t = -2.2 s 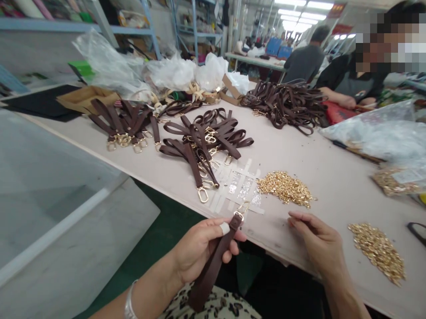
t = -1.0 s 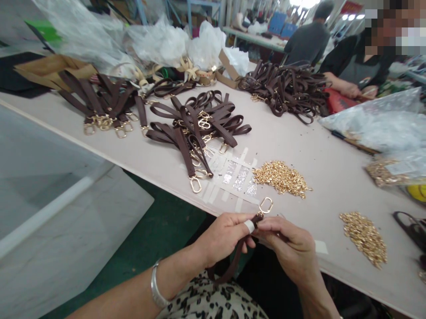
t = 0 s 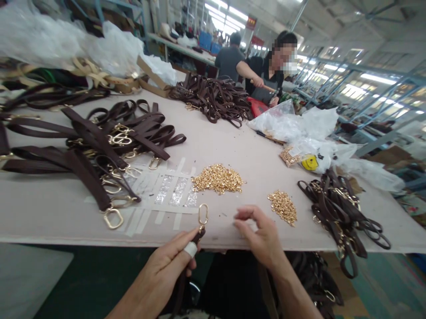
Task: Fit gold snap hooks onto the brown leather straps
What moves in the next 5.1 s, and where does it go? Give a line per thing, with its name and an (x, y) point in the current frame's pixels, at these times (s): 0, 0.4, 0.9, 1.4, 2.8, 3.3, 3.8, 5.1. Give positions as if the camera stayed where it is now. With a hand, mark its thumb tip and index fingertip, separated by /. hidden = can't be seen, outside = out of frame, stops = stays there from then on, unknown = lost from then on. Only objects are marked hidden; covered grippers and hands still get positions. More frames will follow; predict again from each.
brown leather strap with gold snap hook: (188, 261) (178, 260) (178, 252) (184, 242) (254, 234) hidden hidden hidden
brown leather strap with gold snap hook: (88, 178) (88, 178) (88, 178) (88, 178) (88, 178) (88, 182) (73, 219) (167, 250)
left hand: (197, 243)/(205, 229) (195, 244)/(196, 229) (195, 241)/(198, 229) (194, 241)/(201, 230) unknown
right hand: (240, 220)/(239, 213) (270, 198)/(264, 196) (243, 216)/(245, 210) (201, 238)/(208, 232) (275, 208)/(269, 212) (282, 193)/(281, 190) (218, 198)/(218, 198) (186, 243)/(185, 241)

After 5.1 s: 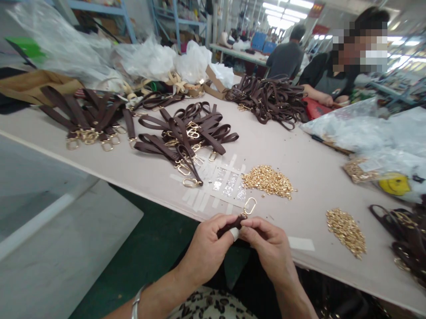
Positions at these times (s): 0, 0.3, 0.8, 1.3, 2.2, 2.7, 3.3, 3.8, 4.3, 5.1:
brown leather strap with gold snap hook: (228, 229) (229, 230) (240, 233) (233, 238) (237, 230) (237, 234) (243, 245) outside hidden hidden
brown leather strap with gold snap hook: (190, 165) (190, 165) (190, 165) (190, 165) (190, 165) (190, 165) (190, 165) (189, 166) (189, 187) (190, 247)
left hand: (234, 230)/(245, 220) (235, 230)/(240, 220) (245, 237)/(251, 226) (239, 231)/(243, 219) (247, 235)/(253, 228) (253, 240)/(253, 235) (247, 251)/(251, 250) (183, 175)/(199, 177) unknown
right hand: (241, 229)/(239, 227) (242, 230)/(239, 228) (254, 234)/(260, 233) (330, 227)/(325, 221) (252, 235)/(252, 231) (254, 235)/(265, 218) (251, 247)/(247, 242) outside (269, 199)/(264, 195) (263, 196)/(260, 197)

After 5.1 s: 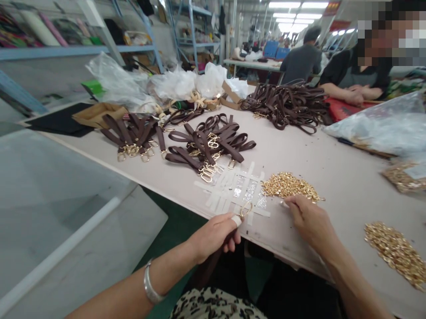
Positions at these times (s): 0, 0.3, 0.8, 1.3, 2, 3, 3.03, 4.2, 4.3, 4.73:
brown leather strap with gold snap hook: (218, 248) (220, 244) (224, 243) (225, 243) (231, 239) (246, 229) (246, 229) (275, 241) (277, 242) (269, 247)
left hand: (241, 222)/(243, 235) (238, 220)/(243, 218) (241, 222)/(245, 219) (243, 223)/(247, 221) (248, 221)/(252, 216) (258, 229)/(266, 221) (258, 230)/(266, 222) (266, 243)/(277, 230) (266, 245)/(279, 234) (269, 239)/(274, 225)
right hand: (288, 204)/(284, 205) (289, 210)/(284, 206) (276, 205)/(271, 199) (271, 204)/(268, 206) (275, 209)/(271, 210) (258, 226)/(258, 225) (258, 227)/(258, 225) (275, 244)/(279, 245) (276, 245)/(284, 245) (315, 240)/(316, 233)

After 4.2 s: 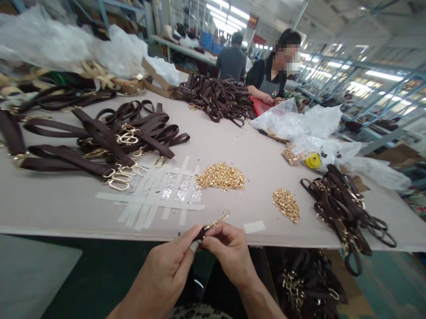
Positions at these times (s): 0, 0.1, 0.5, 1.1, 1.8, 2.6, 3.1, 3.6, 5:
brown leather strap with gold snap hook: (194, 241) (196, 241) (193, 249) (193, 242) (186, 239) (196, 246) hidden hidden hidden
brown leather strap with gold snap hook: (70, 156) (70, 156) (70, 156) (70, 156) (70, 156) (70, 156) (70, 156) (75, 164) (168, 247)
left hand: (193, 244)/(205, 226) (192, 247)/(206, 229) (198, 238)/(206, 221) (204, 245)/(208, 233) (198, 241)/(204, 231) (200, 249)/(204, 240) (164, 225)/(175, 211) (88, 171)/(105, 167) (185, 242)/(201, 223)
right hand: (201, 241)/(205, 240) (202, 242)/(211, 239) (239, 221)/(240, 214) (276, 205)/(272, 203) (205, 237)/(205, 234) (199, 251)/(197, 235) unknown

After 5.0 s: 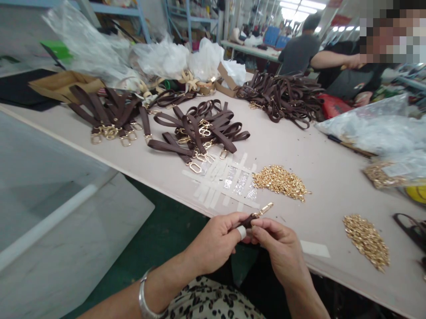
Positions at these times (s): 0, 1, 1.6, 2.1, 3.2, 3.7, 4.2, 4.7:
brown leather strap with gold snap hook: (238, 229) (245, 236) (250, 230) (247, 226) (254, 241) outside hidden hidden
brown leather strap with gold snap hook: (168, 148) (168, 148) (168, 148) (168, 148) (168, 148) (161, 149) (157, 150) (184, 219)
left hand: (249, 230)/(263, 219) (261, 233)/(258, 221) (262, 233)/(264, 224) (252, 233)/(263, 225) (258, 244)/(264, 243) unknown
right hand: (252, 227)/(251, 227) (351, 220)/(346, 211) (300, 220)/(302, 216) (264, 231)/(264, 228) (267, 242)/(259, 236) outside (307, 206)/(304, 201) (302, 208)/(302, 207)

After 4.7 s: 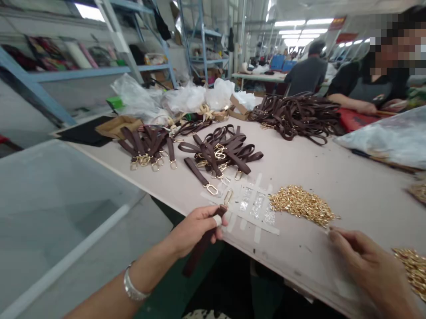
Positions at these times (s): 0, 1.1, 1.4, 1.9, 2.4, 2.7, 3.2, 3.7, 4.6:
brown leather strap with gold snap hook: (203, 241) (262, 258) (252, 257) (251, 258) (259, 264) (272, 267) (272, 262) (275, 263) (276, 273)
left hand: (225, 221)/(229, 223) (269, 264)/(284, 256) (270, 264)/(280, 257) (273, 259)/(271, 244) (285, 271)/(282, 251) (291, 276)/(294, 264) (280, 268)/(292, 261) (281, 269)/(295, 261) (290, 279)/(294, 277)
right hand: (333, 236)/(333, 234) (275, 263)/(272, 261) (275, 264)/(278, 261) (354, 274)/(355, 266) (425, 289)/(411, 273) (389, 275)/(390, 266) (291, 267)/(291, 261) (293, 268)/(296, 262) (298, 280)/(306, 267)

